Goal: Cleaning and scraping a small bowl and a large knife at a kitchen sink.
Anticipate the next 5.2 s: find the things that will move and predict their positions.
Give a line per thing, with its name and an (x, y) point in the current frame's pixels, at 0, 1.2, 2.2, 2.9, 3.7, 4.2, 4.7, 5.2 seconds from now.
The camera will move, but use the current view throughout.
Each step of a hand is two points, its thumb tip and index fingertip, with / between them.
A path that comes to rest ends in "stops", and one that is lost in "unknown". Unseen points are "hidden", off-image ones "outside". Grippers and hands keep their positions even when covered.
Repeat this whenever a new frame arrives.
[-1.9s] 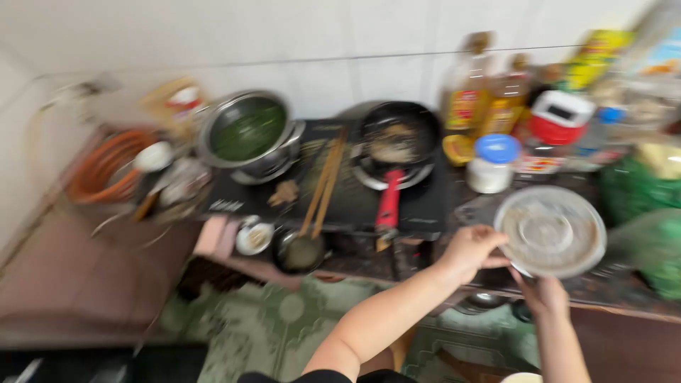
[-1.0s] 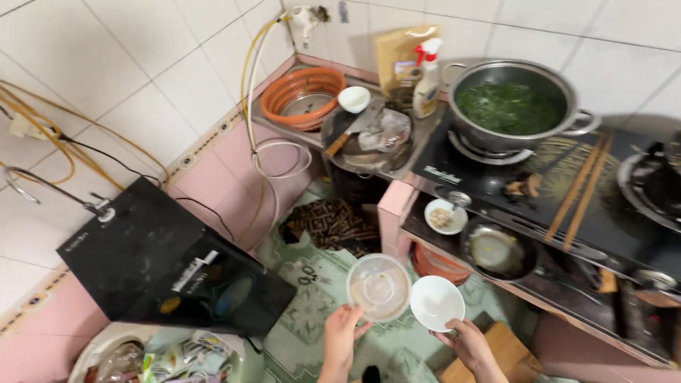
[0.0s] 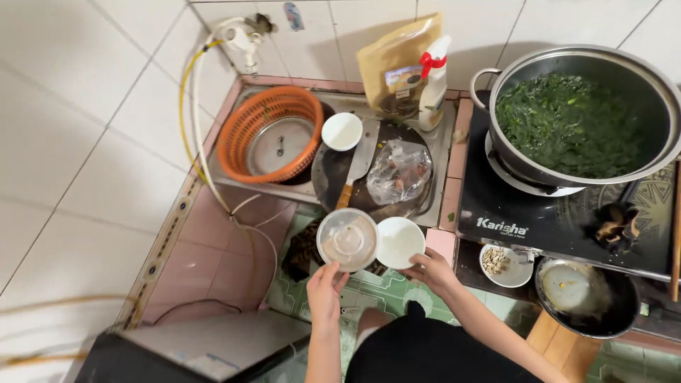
clear plastic container with lid: (348, 239) (349, 155) (390, 156) stops
white ceramic bowl: (399, 243) (371, 197) (359, 196) stops
left hand: (333, 264)/(337, 265) (328, 164)/(327, 168) (347, 179)/(345, 177) (487, 302)/(488, 299) (547, 339)/(544, 337) (570, 354)/(566, 351) (595, 381)/(590, 378) outside
right hand: (413, 258)/(411, 250) (384, 214)/(387, 210) (395, 213)/(405, 208) (623, 364)/(616, 349) (656, 303)/(664, 294) outside outside outside

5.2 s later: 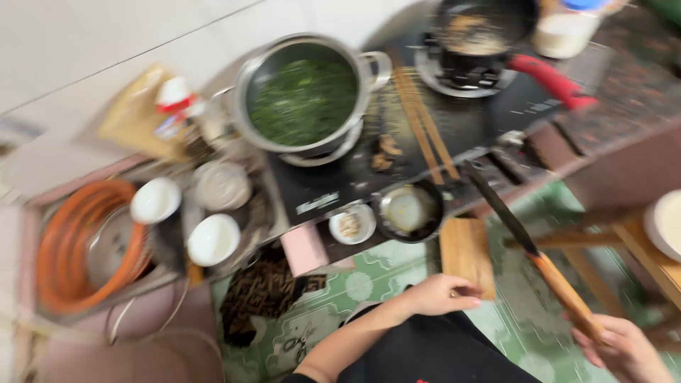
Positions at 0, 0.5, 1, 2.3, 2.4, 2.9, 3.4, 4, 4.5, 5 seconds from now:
small white bowl with red mark on base: (155, 200) (155, 200) (155, 200) (155, 200) (155, 200) (155, 200) (155, 200) (153, 194) (73, 218) (75, 210)
dark-bladed knife with wooden handle: (534, 253) (239, 305) (155, 318) (78, 226) (81, 220) (83, 228) (73, 246) (71, 236) (42, 228) (59, 241)
left hand: (475, 305)/(479, 293) (264, 331)/(271, 318) (182, 333)/(189, 313) outside outside (83, 231)/(95, 226) (74, 250)/(85, 241) (63, 247)/(79, 240) (51, 240)/(41, 230) (50, 255)/(68, 247)
right hand: (605, 334)/(570, 321) (294, 348)/(288, 345) (196, 322)/(203, 330) (96, 227)/(89, 248) (97, 226)/(93, 243) (67, 242)/(74, 230) (63, 214)/(65, 213) (149, 217)/(158, 176) (83, 198)/(76, 204) (85, 190)/(78, 197)

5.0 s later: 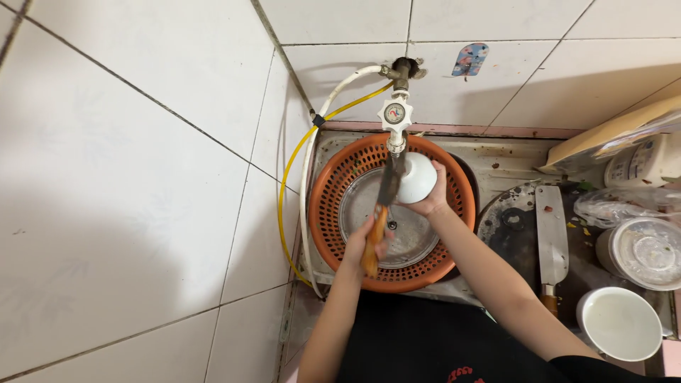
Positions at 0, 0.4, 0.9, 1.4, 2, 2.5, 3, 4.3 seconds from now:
small white bowl with red mark on base: (414, 178) (415, 180) (400, 190) (408, 187) (409, 181) (411, 177) (406, 182) (405, 180)
dark-bladed knife with wooden handle: (383, 206) (390, 215) (376, 191) (380, 205) (375, 215) (386, 232) (388, 206) (406, 194)
left hand: (369, 217)/(384, 214) (389, 243)/(379, 217) (376, 196)/(377, 185) (368, 216)/(381, 221) (361, 227)/(375, 227) (381, 251)/(383, 233) (388, 235)/(376, 209) (402, 223)/(396, 198)
right hand: (435, 160)/(405, 157) (435, 161)/(406, 158) (419, 171)/(394, 169) (428, 168)/(400, 166) (430, 164)/(402, 159) (434, 159)/(399, 158) (428, 164)/(397, 159) (427, 164)/(393, 164)

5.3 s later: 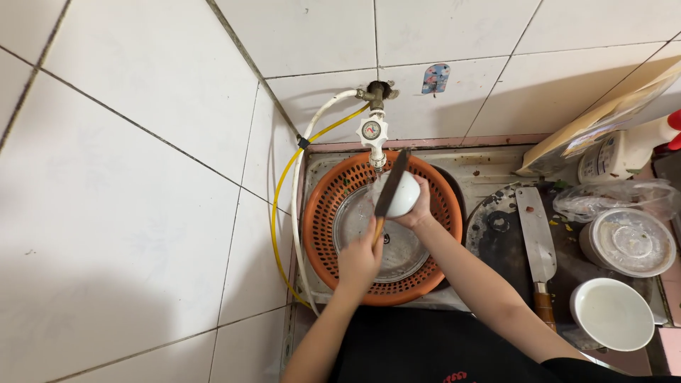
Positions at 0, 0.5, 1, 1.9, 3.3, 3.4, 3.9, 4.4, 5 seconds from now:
small white bowl with red mark on base: (398, 194) (393, 202) (397, 192) (405, 188) (396, 196) (393, 198) (381, 188) (383, 192) (398, 191)
dark-bladed knife with wooden handle: (382, 213) (365, 200) (374, 201) (359, 247) (373, 220) (372, 209) (341, 240) (338, 203) (377, 204)
left hand: (382, 237)/(372, 215) (365, 213)/(372, 209) (378, 227)/(366, 207) (356, 261)/(354, 242) (366, 230)/(365, 213) (363, 217)/(364, 202) (337, 262)/(329, 242) (341, 223)/(328, 205) (376, 241)/(375, 211)
right hand: (417, 174)/(390, 172) (413, 183)/(385, 181) (414, 173)/(388, 172) (428, 170)/(395, 169) (413, 178)/(386, 177) (411, 180)/(385, 177) (400, 167)/(372, 167) (402, 170)/(370, 171) (415, 173)/(389, 171)

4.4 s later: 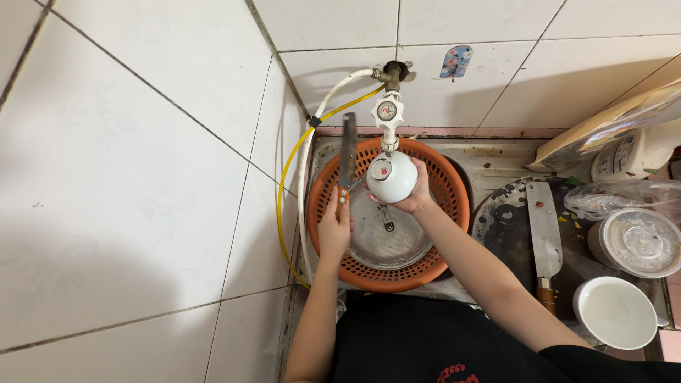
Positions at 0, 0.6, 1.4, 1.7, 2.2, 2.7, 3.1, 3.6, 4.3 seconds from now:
small white bowl with red mark on base: (392, 178) (406, 178) (413, 179) (410, 178) (386, 166) (397, 170) (410, 176) (414, 180) (416, 186)
dark-bladed knife with wooden handle: (345, 186) (385, 189) (389, 219) (383, 202) (339, 229) (356, 226) (366, 217) (366, 216) (335, 195)
left hand: (347, 207)/(335, 188) (382, 227)/(382, 196) (383, 253)/(383, 216) (377, 240)/(377, 204) (328, 258)/(331, 233) (341, 252)/(348, 229) (359, 246)/(360, 221) (360, 243)/(360, 219) (344, 226)/(330, 218)
right hand: (413, 156)/(380, 156) (426, 160)/(398, 157) (430, 160)/(401, 155) (430, 162)/(405, 158) (408, 146)/(379, 143) (416, 152)/(385, 149) (432, 157)/(405, 153) (435, 161)/(409, 159) (446, 161)/(397, 162)

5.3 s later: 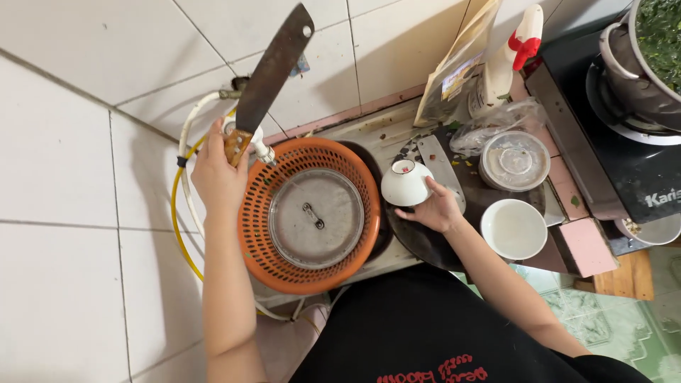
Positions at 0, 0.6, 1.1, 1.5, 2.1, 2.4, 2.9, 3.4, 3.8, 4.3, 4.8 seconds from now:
small white bowl with red mark on base: (406, 183) (420, 199) stops
dark-bladed knife with wooden handle: (251, 119) (390, 192) (450, 192) (456, 190) stops
orange plastic colander with metal lid: (309, 215) (309, 215) (309, 215) (309, 215) (307, 213) (295, 197) (277, 192) (282, 195) (296, 207) (298, 216) (279, 230)
small clear bottle with purple cap: hidden hidden hidden hidden hidden hidden (350, 233) (351, 227) (353, 220) (357, 207) (304, 231)
left hand: (249, 145)/(221, 123) (404, 235)/(385, 215) (467, 230)/(455, 208) (334, 287)/(320, 285) (292, 267)/(293, 265) (282, 264)/(283, 265) (242, 272)/(258, 267) (260, 273)/(268, 273) (266, 276)/(269, 276) (268, 281)/(264, 295) (308, 237)/(294, 216)
right hand: (428, 176)/(408, 171) (450, 221)/(436, 226) (500, 228)/(483, 215) (401, 273)/(385, 255) (352, 256)/(346, 256) (344, 251)/(322, 243) (356, 230)/(362, 218) (339, 225)/(339, 211) (363, 229)/(372, 226) (360, 212)/(379, 207) (312, 243)/(317, 219)

